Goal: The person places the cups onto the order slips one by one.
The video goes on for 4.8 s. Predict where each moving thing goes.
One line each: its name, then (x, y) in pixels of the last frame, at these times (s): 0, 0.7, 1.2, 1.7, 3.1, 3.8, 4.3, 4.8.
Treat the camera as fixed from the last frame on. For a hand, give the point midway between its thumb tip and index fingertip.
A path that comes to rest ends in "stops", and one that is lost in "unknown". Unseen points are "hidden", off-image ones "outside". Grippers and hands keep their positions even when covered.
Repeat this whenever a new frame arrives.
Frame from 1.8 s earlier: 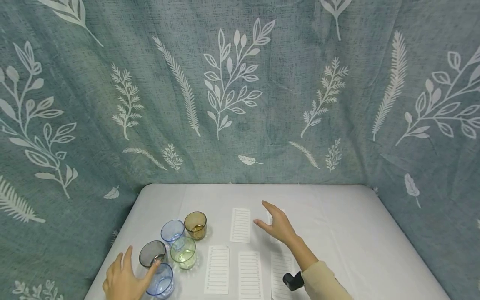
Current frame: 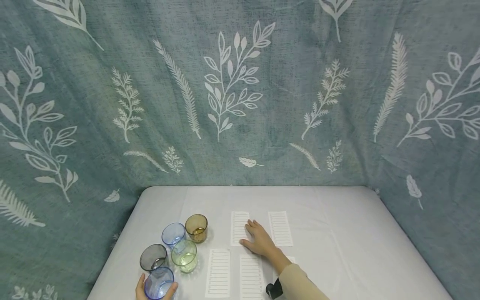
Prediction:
blue glass cup: (160, 284) (160, 284) (159, 284) hidden (168, 267) (179, 247) (195, 234) (210, 225)

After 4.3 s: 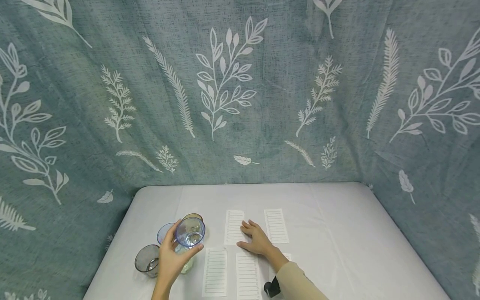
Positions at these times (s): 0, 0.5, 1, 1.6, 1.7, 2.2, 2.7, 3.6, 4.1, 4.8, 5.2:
blue glass cup: (190, 233) (205, 224) (215, 218) (225, 215) (226, 215) (229, 218) (231, 220) stops
left hand: (199, 229) (213, 221) (222, 214) (232, 212) (233, 212) (235, 214) (237, 217) (239, 219) (239, 219) (237, 221) (231, 221)

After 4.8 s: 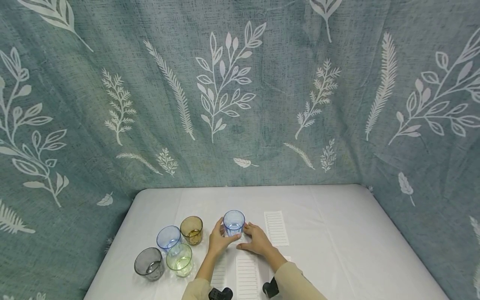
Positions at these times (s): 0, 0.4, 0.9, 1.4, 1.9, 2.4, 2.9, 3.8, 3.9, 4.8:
left hand: (237, 224) (231, 224) (211, 230) (191, 246) (175, 264) (178, 271) (186, 270) (187, 263) (187, 262) (187, 255)
right hand: (245, 234) (245, 234) (245, 234) (245, 234) (247, 231) (270, 223) (286, 229) stops

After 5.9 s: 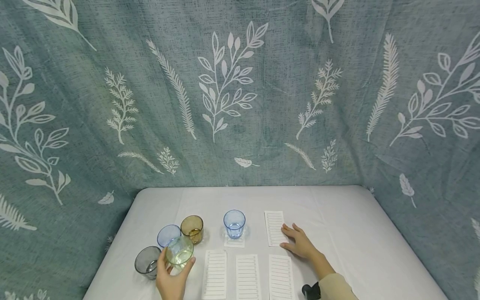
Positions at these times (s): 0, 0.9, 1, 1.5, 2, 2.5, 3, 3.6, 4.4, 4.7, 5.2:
green glass cup: (179, 253) (194, 236) (196, 234) (207, 227) (219, 220) (232, 214) (244, 211) (252, 211) (267, 211) (271, 213) (274, 221)
left hand: (187, 249) (200, 233) (202, 231) (214, 224) (226, 217) (237, 211) (249, 208) (256, 207) (272, 208) (275, 210) (278, 217)

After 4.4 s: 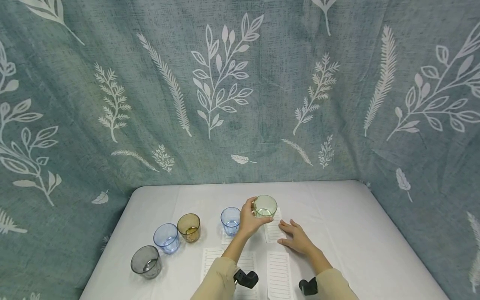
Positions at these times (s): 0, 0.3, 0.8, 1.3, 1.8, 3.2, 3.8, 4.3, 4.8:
green glass cup: (265, 208) (269, 210) (272, 218) (274, 219) (274, 220) stops
left hand: (269, 205) (272, 207) (276, 214) (275, 218) (275, 219) (278, 222) (273, 221) (253, 228) (206, 240)

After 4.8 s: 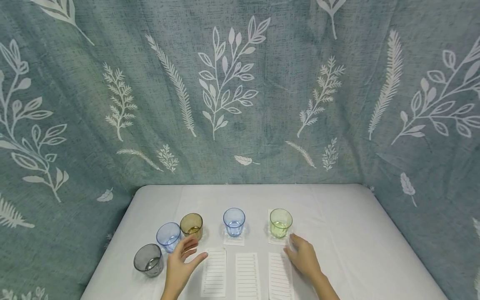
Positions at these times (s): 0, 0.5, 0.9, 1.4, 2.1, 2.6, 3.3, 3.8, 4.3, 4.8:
left hand: (208, 240) (172, 251) (157, 256) (150, 258) (152, 263) (154, 263) (154, 262) stops
right hand: (291, 238) (257, 264) (235, 281) (221, 286) (218, 295) (219, 296) (220, 287) stops

